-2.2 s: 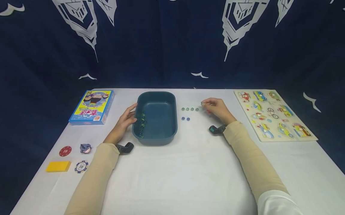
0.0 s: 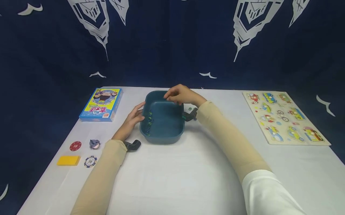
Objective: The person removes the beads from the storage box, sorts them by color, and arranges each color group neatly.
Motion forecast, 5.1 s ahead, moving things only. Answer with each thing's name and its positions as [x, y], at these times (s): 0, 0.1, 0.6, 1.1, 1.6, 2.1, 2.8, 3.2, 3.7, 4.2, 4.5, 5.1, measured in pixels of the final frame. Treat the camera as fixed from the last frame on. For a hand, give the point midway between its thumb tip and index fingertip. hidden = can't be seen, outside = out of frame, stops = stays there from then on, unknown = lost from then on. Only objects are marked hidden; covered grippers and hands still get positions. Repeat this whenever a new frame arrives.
blue glass bead: hidden hidden hidden [153, 111] [167, 102] [196, 111] [200, 118] stops
right hand: [170, 99] [165, 101] [156, 109] [157, 111] [172, 103] [200, 112] [205, 119] [204, 119] [203, 115] [184, 106] [166, 106] [156, 112]

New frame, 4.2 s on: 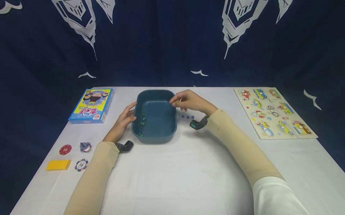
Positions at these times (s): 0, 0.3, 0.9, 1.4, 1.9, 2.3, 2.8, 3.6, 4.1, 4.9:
green glass bead: hidden hidden hidden [143, 113] [149, 103] [181, 93] [205, 98] [206, 108] stops
right hand: [176, 105] [157, 105] [148, 112] [148, 114] [154, 104] [185, 94] [208, 99] [210, 108] [210, 107] [183, 97]

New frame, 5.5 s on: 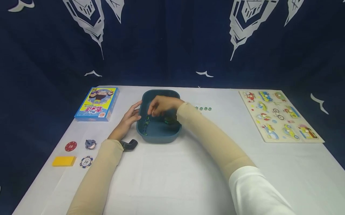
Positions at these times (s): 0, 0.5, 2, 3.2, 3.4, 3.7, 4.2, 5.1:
blue glass bead: hidden [148, 121] [200, 114] [201, 117] stops
right hand: [155, 115] [153, 121] [205, 115] [206, 115] [204, 109] [187, 105] [156, 112] [153, 114]

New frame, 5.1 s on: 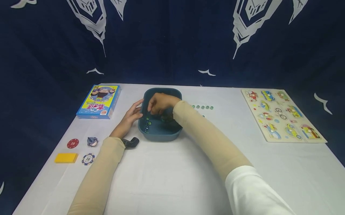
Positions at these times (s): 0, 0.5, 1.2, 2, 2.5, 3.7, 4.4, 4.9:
blue glass bead: [149, 112] [177, 103] [207, 112] [208, 117] stops
green glass bead: hidden [150, 123] [150, 123] [150, 123] [150, 123] [150, 123] [151, 120] [181, 98]
right hand: [155, 113] [181, 105] [212, 113] [213, 117] [210, 113] [155, 121] [157, 120] [184, 100]

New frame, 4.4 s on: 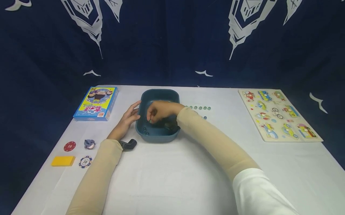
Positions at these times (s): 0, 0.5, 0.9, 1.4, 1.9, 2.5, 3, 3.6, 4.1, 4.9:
green glass bead: [149, 121] [178, 99] [209, 96] [215, 106] [214, 108] stops
green glass bead: hidden [147, 117] [147, 117] [147, 117] [147, 117] [147, 117] [147, 117] [147, 117] [146, 117] [182, 94]
right hand: [155, 122] [182, 101] [211, 96] [218, 105] [218, 108] [218, 106] [194, 94] [153, 112] [150, 119] [186, 96]

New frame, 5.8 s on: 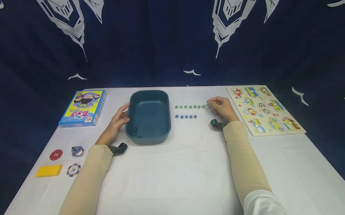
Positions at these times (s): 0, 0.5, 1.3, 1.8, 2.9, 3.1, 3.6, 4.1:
blue glass bead: [135, 128] [135, 128] [135, 128] [135, 128] [135, 128] [134, 128] [137, 124] [166, 111]
right hand: [212, 103] [212, 106] [212, 106] [200, 93] [140, 127] [140, 128] [143, 125] [170, 113]

